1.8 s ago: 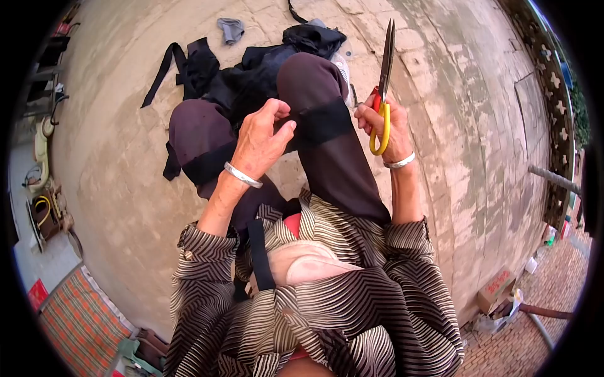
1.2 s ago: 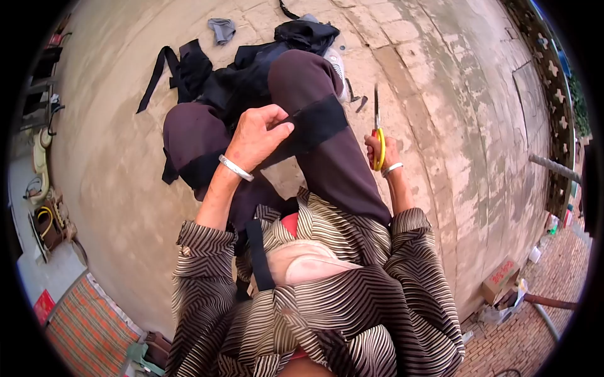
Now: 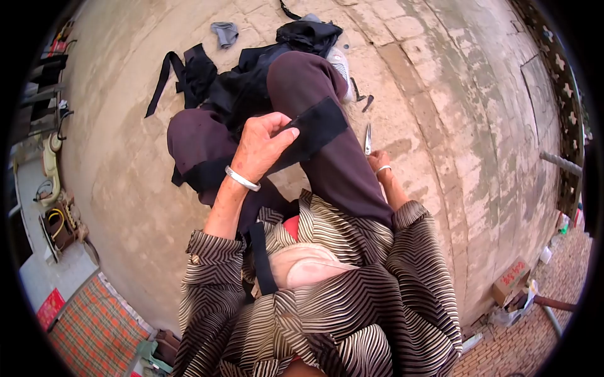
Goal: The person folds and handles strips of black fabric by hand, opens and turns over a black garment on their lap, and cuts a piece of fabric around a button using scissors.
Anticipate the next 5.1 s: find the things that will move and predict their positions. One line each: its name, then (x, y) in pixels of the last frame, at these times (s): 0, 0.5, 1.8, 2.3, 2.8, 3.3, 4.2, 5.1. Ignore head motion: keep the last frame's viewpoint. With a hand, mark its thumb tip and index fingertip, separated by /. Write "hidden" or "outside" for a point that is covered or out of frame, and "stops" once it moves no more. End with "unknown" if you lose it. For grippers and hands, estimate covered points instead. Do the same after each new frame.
wide black fabric strip: (296, 145) (295, 145) (277, 143) (302, 125) (249, 148) (243, 169) (235, 179) (248, 179)
left hand: (296, 132)/(295, 132) (292, 131)/(292, 133) (305, 170)/(310, 144) (295, 129)/(296, 103) (242, 131)/(240, 121) (230, 154)/(235, 152) (213, 170)/(230, 144) (237, 160)/(231, 149)
right hand: (365, 158)/(369, 154) (352, 112)/(351, 106) (340, 111)/(332, 99) (324, 127)/(334, 121) (258, 125)/(262, 115) (253, 145)/(245, 137) (260, 162)/(239, 161) (247, 157)/(252, 154)

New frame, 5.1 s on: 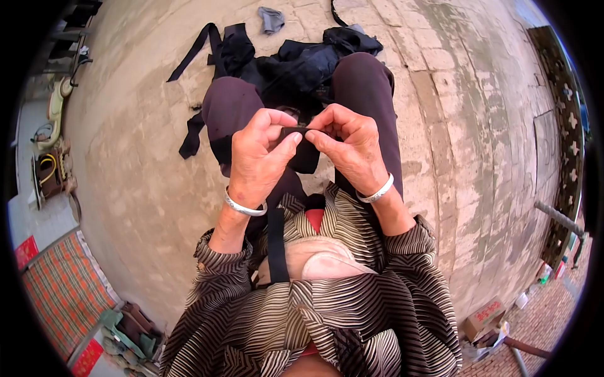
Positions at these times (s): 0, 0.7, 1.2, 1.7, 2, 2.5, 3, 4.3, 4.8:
left hand: (297, 135)/(293, 123) (293, 145)/(299, 133) (301, 141)/(299, 136) (301, 141)/(303, 132) (300, 136)/(300, 129) (297, 138)/(298, 133) (292, 137)/(298, 134) (304, 141)/(301, 115) (309, 147)/(306, 110)
right hand: (308, 135)/(313, 133) (309, 132)/(314, 130) (311, 132)/(316, 131) (309, 133)/(315, 131) (314, 131)/(318, 127) (317, 138)/(319, 133) (315, 149)/(310, 141) (315, 135)/(313, 135) (319, 133)/(319, 136)

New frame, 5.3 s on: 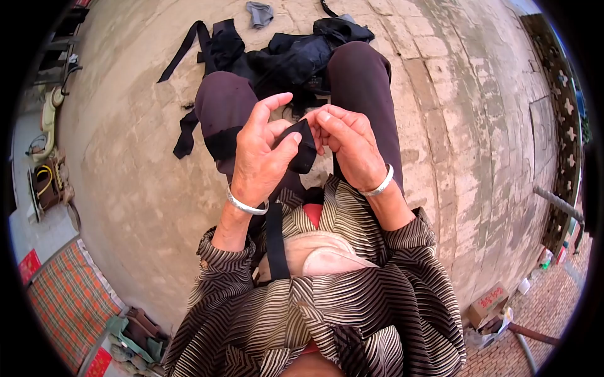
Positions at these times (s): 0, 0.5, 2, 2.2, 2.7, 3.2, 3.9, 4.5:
wide black fabric strip: (303, 154) (305, 156) (300, 159) (301, 159) (304, 156) (302, 155) (272, 128) (287, 139)
left hand: (297, 136)/(289, 98) (299, 138)/(297, 113) (296, 137)/(299, 138) (292, 137)/(296, 141) (297, 135)/(295, 142) (297, 134)/(298, 138) (263, 106)/(265, 111) (277, 116)/(278, 118)
right hand: (322, 113)/(306, 126) (306, 131)/(308, 131) (305, 139)/(303, 130) (305, 139)/(305, 131) (306, 136)/(313, 134) (311, 122)/(311, 124) (317, 105)/(309, 114) (307, 121)/(301, 122)

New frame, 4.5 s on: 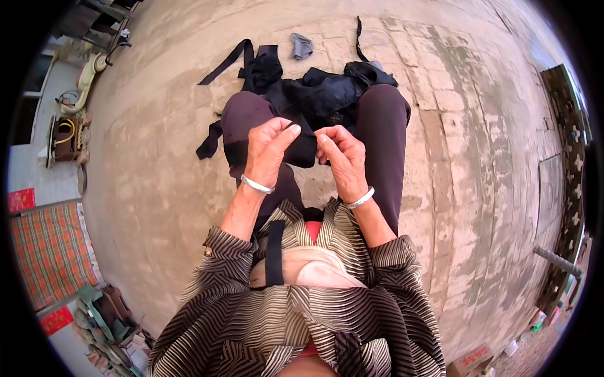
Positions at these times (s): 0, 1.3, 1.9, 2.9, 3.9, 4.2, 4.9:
wide black fabric strip: (301, 148) (308, 164) (308, 169) (317, 166) (311, 169) (308, 173) (308, 164)
left hand: (297, 127)/(298, 130) (305, 143)/(307, 150) (305, 148)/(305, 154) (307, 160)/(308, 151) (318, 143)/(324, 147) (323, 155)/(326, 159) (318, 150)/(314, 156)
right hand: (320, 136)/(315, 137) (314, 156)/(326, 144) (322, 147)/(329, 129) (344, 148)/(338, 144) (348, 152)/(337, 152) (350, 154)/(338, 155) (334, 139)/(338, 131)

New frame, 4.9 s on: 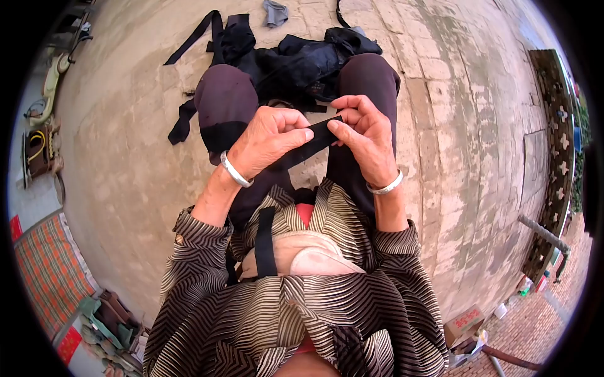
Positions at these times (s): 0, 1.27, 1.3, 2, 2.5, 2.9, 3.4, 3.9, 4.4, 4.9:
wide black fabric strip: (300, 152) (297, 152) (297, 152) (298, 153) (296, 147) (294, 143) (299, 151) (316, 135) (308, 146) (315, 137)
left hand: (311, 136)/(306, 142) (309, 126)/(308, 130) (309, 126)/(307, 130) (309, 134)/(305, 135) (310, 134)/(303, 135) (306, 126)/(302, 128) (310, 138)/(305, 136) (302, 132)/(301, 124) (307, 128)/(308, 130) (305, 130)/(305, 125)
right hand: (331, 121)/(334, 111) (323, 132)/(323, 125) (322, 132)/(322, 124) (319, 135)/(317, 119) (320, 137)/(322, 113) (315, 135)/(327, 118) (316, 133)/(315, 125) (320, 128)/(320, 128) (327, 127)/(327, 125) (328, 131)/(328, 131)

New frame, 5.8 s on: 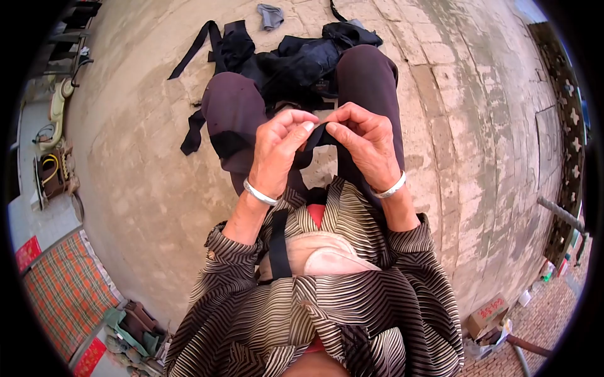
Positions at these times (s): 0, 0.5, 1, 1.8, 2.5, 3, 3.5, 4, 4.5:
wide black fabric strip: (311, 141) (311, 137) (307, 136) (294, 132) (253, 131) (248, 120) (293, 117) (302, 112) (343, 93)
left hand: (311, 122)/(316, 123) (308, 127)/(313, 126) (302, 123)/(309, 126) (277, 144)/(274, 133) (196, 167)/(195, 152) (196, 167)/(200, 165) (217, 148)/(217, 146) (210, 149)/(209, 142) (244, 108)/(248, 103)
right hand: (329, 127)/(327, 125) (331, 128)/(330, 115) (330, 131)/(327, 109) (375, 95)/(370, 99) (379, 70)/(374, 76) (429, 13)/(413, 19) (427, 70)/(419, 71) (399, 77)/(396, 76) (494, 84)/(492, 85)

